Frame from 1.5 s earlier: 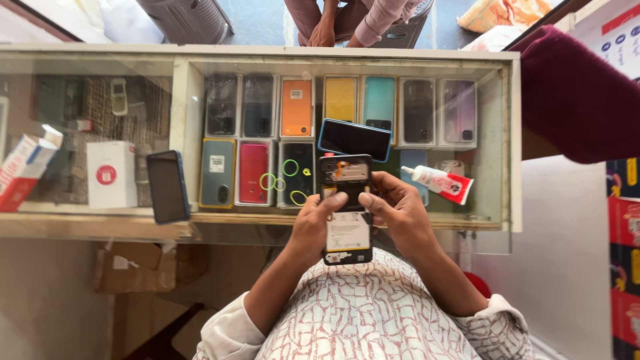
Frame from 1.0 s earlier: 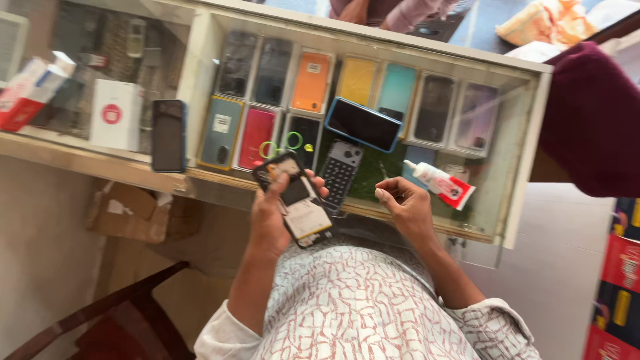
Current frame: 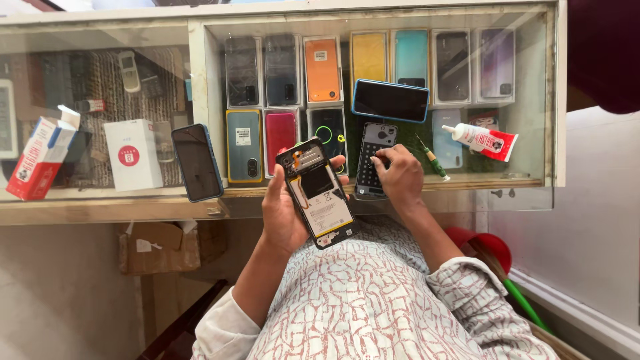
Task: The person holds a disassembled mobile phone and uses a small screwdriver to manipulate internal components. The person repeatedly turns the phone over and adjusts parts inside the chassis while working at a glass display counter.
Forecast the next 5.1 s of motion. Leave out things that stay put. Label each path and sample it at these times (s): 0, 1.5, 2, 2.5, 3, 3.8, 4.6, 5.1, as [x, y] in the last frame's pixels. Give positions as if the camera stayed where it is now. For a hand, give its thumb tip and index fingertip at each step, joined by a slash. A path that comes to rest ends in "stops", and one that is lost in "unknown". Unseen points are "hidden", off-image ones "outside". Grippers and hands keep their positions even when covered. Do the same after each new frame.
disassembled black smartphone with exposed battery: [315, 194] [336, 170] [338, 167] [352, 170] [351, 164] [350, 169] stops
left hand: [274, 165]/[317, 146] [296, 118]/[350, 113] [302, 116]/[354, 116] [332, 119]/[375, 141] [336, 113]/[366, 135] [333, 117]/[371, 140] [337, 124]/[375, 141] [344, 123]/[379, 139]
right hand: [373, 157]/[379, 153] [384, 152]/[386, 151] [383, 149]/[385, 148] [383, 145]/[382, 148] [379, 145]/[382, 144] [381, 150]/[383, 147] [383, 147]/[384, 146] [380, 140]/[381, 143]

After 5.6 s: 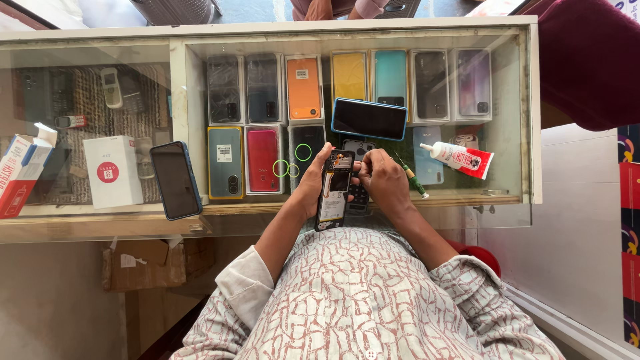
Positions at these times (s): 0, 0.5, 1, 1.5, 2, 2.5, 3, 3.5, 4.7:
left hand: [325, 142]/[356, 161] [318, 143]/[350, 162] [306, 135]/[358, 140] [320, 134]/[371, 135] [326, 134]/[372, 134] [326, 126]/[376, 137] [327, 125]/[375, 144] [330, 126]/[374, 136] [331, 128]/[371, 135]
right hand: [361, 161]/[367, 162] [371, 167]/[376, 167] [378, 158]/[378, 156] [372, 149]/[373, 143] [371, 145]/[373, 140] [376, 145]/[375, 137] [375, 142]/[375, 142] [375, 138]/[378, 141] [375, 135]/[376, 137]

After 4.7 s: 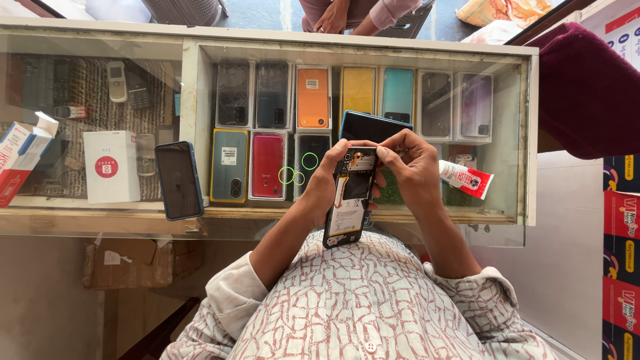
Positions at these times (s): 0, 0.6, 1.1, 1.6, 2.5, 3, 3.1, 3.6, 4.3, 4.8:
disassembled black smartphone with exposed battery: [350, 197] [348, 196] [351, 198] [352, 200] [350, 202] [343, 199] [337, 197] [326, 198] [334, 196] [334, 194]
small green-handled screwdriver: hidden hidden hidden hidden hidden [410, 185] [410, 185] [418, 186] [413, 172] [409, 171]
left hand: [340, 140]/[378, 149] [332, 132]/[379, 154] [335, 135]/[380, 156] [337, 138]/[379, 148] [332, 138]/[379, 158] [323, 137]/[381, 149] [314, 137]/[371, 147] [298, 143]/[343, 150] [312, 144]/[354, 150] [313, 142]/[356, 150]
right hand: [381, 149]/[382, 151] [378, 149]/[380, 149] [380, 149]/[382, 149] [377, 153]/[379, 153] [380, 153]/[379, 154] [399, 157]/[395, 154] [411, 162]/[410, 158] [413, 182]/[421, 180] [412, 176]/[418, 164] [406, 173]/[409, 161]

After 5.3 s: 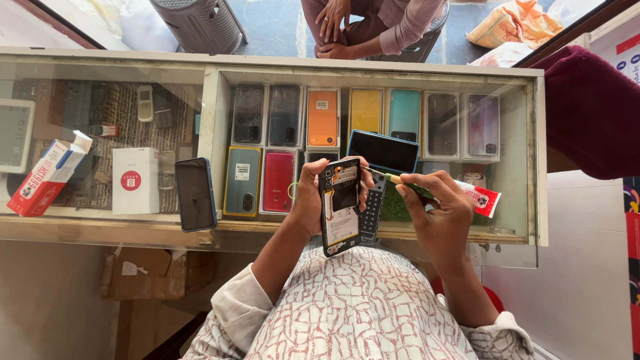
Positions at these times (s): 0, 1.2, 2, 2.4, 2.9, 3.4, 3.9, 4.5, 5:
disassembled black smartphone with exposed battery: [340, 207] [344, 212] [341, 212] [340, 213] [340, 216] [327, 216] [322, 237] [330, 246] [323, 235]
small green-handled screwdriver: [405, 184] [402, 186] [397, 181] [399, 183] [398, 184] [405, 195] [391, 193] [374, 209] [389, 200]
left hand: [324, 159]/[365, 166] [344, 173]/[366, 175] [342, 171]/[362, 174] [342, 173]/[362, 176] [341, 172]/[363, 178] [305, 162]/[340, 161] [288, 187]/[327, 182] [309, 199]/[332, 191] [304, 188]/[333, 179]
right hand: [398, 186]/[405, 174] [395, 179]/[404, 182] [387, 179]/[402, 183] [393, 177]/[401, 178] [394, 176]/[399, 177] [400, 197]/[403, 174] [379, 190]/[382, 187] [368, 205]/[369, 201] [379, 197]/[380, 199]

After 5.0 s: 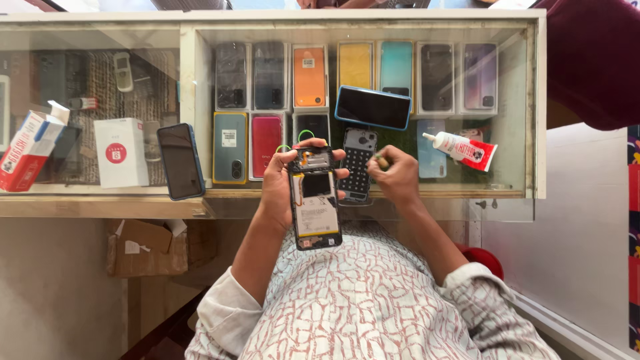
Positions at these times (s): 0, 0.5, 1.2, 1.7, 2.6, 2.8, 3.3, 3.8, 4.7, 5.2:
disassembled black smartphone with exposed battery: [314, 198] [339, 194] [358, 180] [360, 178] [356, 179] [355, 178] [347, 166] [342, 145] [344, 149] [348, 165]
small green-handled screwdriver: [383, 162] [427, 147] [394, 109] [399, 109] [397, 111] [396, 109] [417, 108] [393, 146] [394, 155] [396, 168]
left hand: [292, 150]/[322, 140] [301, 119]/[367, 128] [340, 97]/[400, 120] [337, 99]/[402, 120] [341, 96]/[402, 117] [341, 99]/[399, 115] [361, 114]/[385, 109] [356, 115]/[367, 104] [357, 133]/[361, 121] [365, 151]/[369, 139]
right hand: [373, 160]/[374, 162] [402, 147]/[404, 143] [371, 132]/[375, 127] [379, 119]/[376, 121] [371, 124]/[375, 125] [370, 122]/[373, 125] [424, 114]/[424, 100] [385, 146]/[392, 133] [383, 153]/[394, 147] [391, 161]/[401, 165]

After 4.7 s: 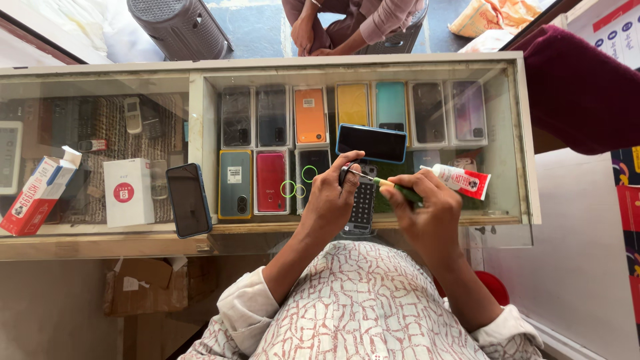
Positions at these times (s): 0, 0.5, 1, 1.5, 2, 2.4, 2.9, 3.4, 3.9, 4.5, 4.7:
disassembled black smartphone with exposed battery: [346, 182] [351, 197] [353, 202] [343, 192] [339, 189] [325, 215] [334, 236] [338, 230] [347, 220] [349, 206] [348, 203]
small green-handled screwdriver: [395, 188] [398, 200] [398, 207] [386, 195] [385, 188] [396, 193] [378, 189] [402, 182] [381, 196] [390, 172] [389, 165]
left hand: [358, 167]/[361, 155] [367, 184]/[369, 172] [368, 189]/[371, 177] [355, 179]/[359, 169] [351, 175]/[356, 165] [302, 166]/[331, 166] [298, 186]/[351, 192] [295, 193]/[355, 192] [314, 188]/[353, 183] [320, 173]/[354, 172] [318, 166]/[353, 167]
right hand: [385, 187]/[395, 180] [392, 193]/[402, 196] [393, 198]/[400, 205] [385, 184]/[389, 191] [381, 180]/[381, 185] [390, 195]/[392, 191] [373, 188]/[375, 184] [388, 183]/[388, 188] [363, 191]/[368, 186] [366, 181]/[369, 176] [367, 175]/[370, 171]

